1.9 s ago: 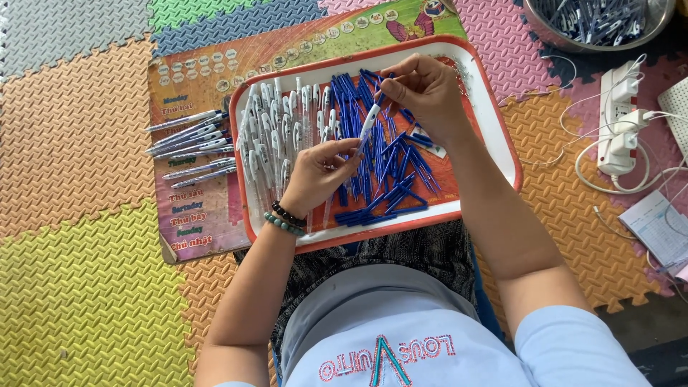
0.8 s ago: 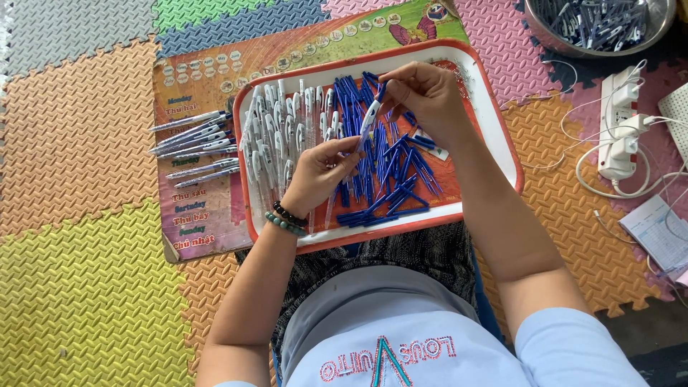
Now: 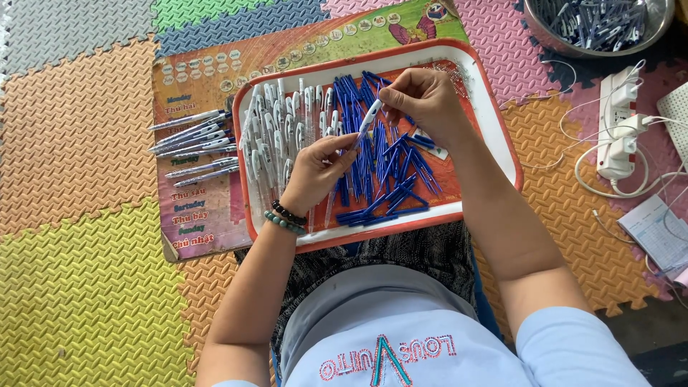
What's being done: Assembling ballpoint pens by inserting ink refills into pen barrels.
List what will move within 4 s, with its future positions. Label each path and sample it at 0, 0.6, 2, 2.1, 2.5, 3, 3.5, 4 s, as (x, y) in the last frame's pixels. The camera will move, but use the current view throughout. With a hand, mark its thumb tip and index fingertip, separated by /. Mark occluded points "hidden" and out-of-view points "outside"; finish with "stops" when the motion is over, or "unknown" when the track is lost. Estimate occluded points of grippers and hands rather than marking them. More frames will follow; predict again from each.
left hand: (354, 156)/(360, 137) (353, 156)/(359, 136) (328, 149)/(313, 145) (336, 153)/(313, 154) (334, 135)/(329, 142) (359, 138)/(356, 121) (364, 145)/(370, 123) (364, 144)/(369, 122)
right hand: (380, 95)/(383, 100) (382, 97)/(376, 96) (448, 84)/(447, 87) (443, 91)/(451, 85) (444, 95)/(445, 90) (403, 96)/(411, 90) (374, 98)/(378, 90) (372, 106)/(375, 97)

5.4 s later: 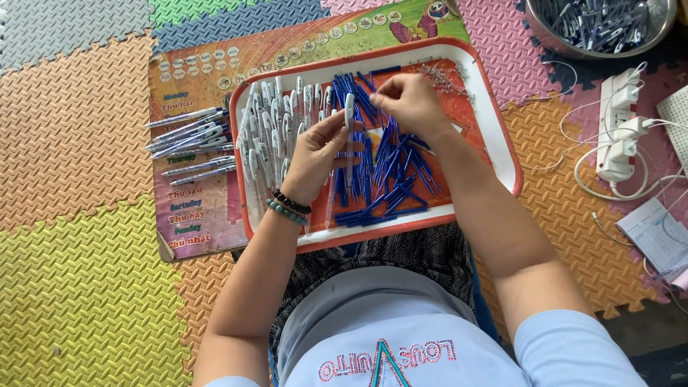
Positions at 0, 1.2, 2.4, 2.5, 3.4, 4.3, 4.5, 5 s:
clear pen barrel with white clip: (349, 131) (353, 135) (362, 142) (362, 142) (362, 140) (369, 149) stops
short blue pen plunger: hidden hidden (381, 95) (380, 96) (383, 98) (379, 103) (378, 103) (376, 108)
left hand: (349, 131)/(353, 111) (351, 138)/(356, 115) (360, 145)/(367, 124) (360, 146)/(367, 124) (359, 146)/(366, 124) (370, 156)/(377, 129) stops
right hand: (370, 100)/(376, 99) (387, 110)/(389, 106) (382, 86)/(378, 74) (384, 88)/(377, 72) (385, 93)/(382, 83) (376, 95)/(374, 85) (378, 91)/(371, 82) (374, 95)/(369, 88)

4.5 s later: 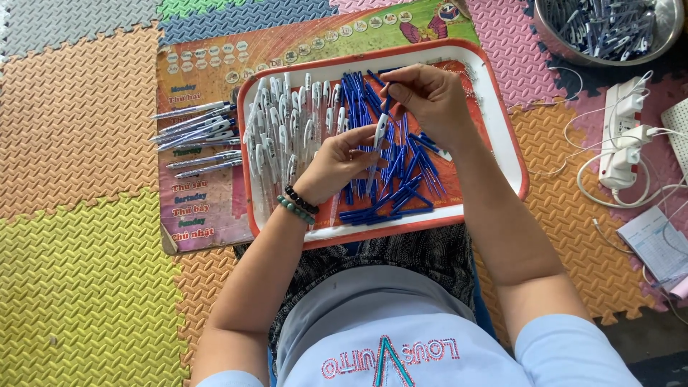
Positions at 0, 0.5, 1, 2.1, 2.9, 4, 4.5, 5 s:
clear pen barrel with white clip: (377, 147) (378, 147) (375, 145) (371, 136) (364, 131) (358, 129) (202, 129) hidden
left hand: (377, 155)/(384, 126) (378, 157)/(384, 129) (375, 155)/(383, 126) (371, 147)/(378, 124) (363, 143)/(369, 121) (358, 142)/(362, 120) (183, 147)/(203, 125) (296, 122)/(306, 130)
right hand: (389, 89)/(382, 80) (384, 93)/(380, 85) (384, 103)/(385, 81) (398, 84)/(400, 80) (388, 101)/(385, 99) (385, 103)/(381, 97) (416, 86)/(417, 83) (444, 83)/(443, 85)

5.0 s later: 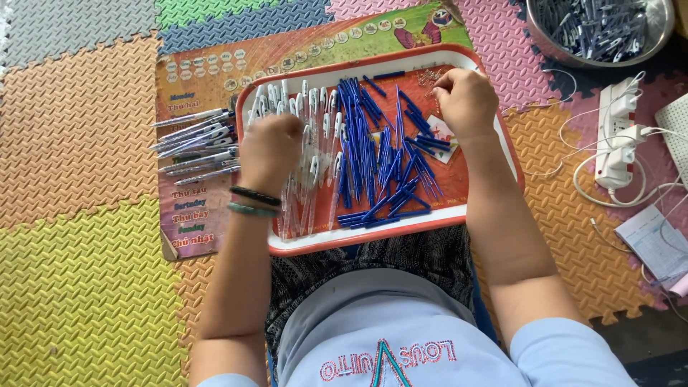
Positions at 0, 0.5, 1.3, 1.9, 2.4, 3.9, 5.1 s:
clear pen barrel with white clip: hidden hidden (338, 147) (356, 131) (362, 133) (361, 138) (352, 129)
left hand: (293, 127)/(303, 135) (360, 156)/(341, 158) (338, 130)/(337, 128) (360, 139)/(359, 128) (363, 144)/(364, 132) (363, 146)/(365, 134) (354, 135)/(352, 121)
right hand: (439, 87)/(438, 88) (427, 102)/(440, 106) (384, 106)/(384, 96) (389, 87)/(392, 80) (383, 95)/(387, 88) (443, 52)/(439, 48) (418, 98)/(417, 99)

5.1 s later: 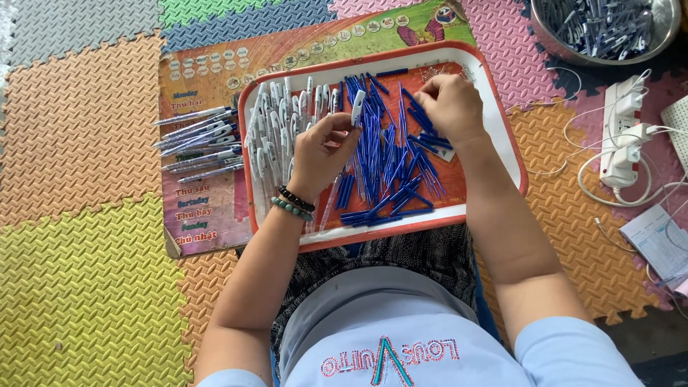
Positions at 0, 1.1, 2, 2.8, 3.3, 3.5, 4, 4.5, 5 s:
clear pen barrel with white clip: (354, 127) (363, 136) (364, 136) (367, 137) (366, 135) (365, 133) (360, 130) (361, 129) (223, 95)
left hand: (356, 133)/(353, 119) (366, 149)/(367, 132) (367, 149)/(369, 134) (368, 149)/(369, 135) (368, 147)/(369, 133) (367, 146)/(368, 131) (361, 140)/(362, 127) (360, 137)/(362, 126) (218, 101)/(227, 87)
right hand: (420, 96)/(419, 97) (404, 77)/(408, 71) (399, 85)/(404, 79) (395, 89)/(406, 84) (390, 97)/(396, 93) (393, 92)/(388, 92) (387, 101)/(381, 103) (385, 100)/(383, 101) (401, 83)/(398, 83)

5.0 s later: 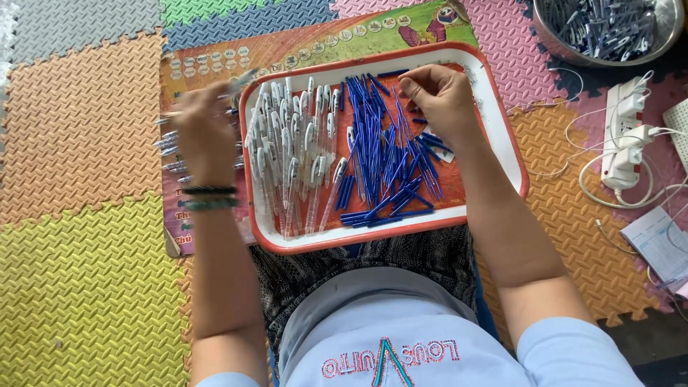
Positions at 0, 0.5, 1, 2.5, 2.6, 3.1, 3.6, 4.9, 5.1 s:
clear pen barrel with white clip: (224, 94) (200, 116) hidden hidden hidden hidden hidden hidden hidden
clear pen barrel with white clip: (333, 192) (333, 192) (333, 192) (376, 153) (376, 153) (375, 154) (368, 148) (377, 158) (377, 158)
thin blue ink refill: hidden hidden hidden hidden hidden hidden hidden (404, 83) (391, 97)
left hand: (219, 99)/(228, 85) (181, 141)/(189, 105) (323, 167)/(324, 164) (377, 142)/(377, 121) (378, 142)/(378, 121) (376, 143)/(375, 122) (367, 137)/(365, 107) (380, 156)/(383, 127) (381, 157)/(383, 126)
right hand: (402, 82)/(399, 82) (440, 75)/(442, 78) (423, 96)/(423, 92) (388, 101)/(389, 89) (383, 106)/(385, 95) (376, 113)/(382, 104) (378, 107)/(378, 108) (408, 73)/(419, 39) (391, 96)/(392, 62)

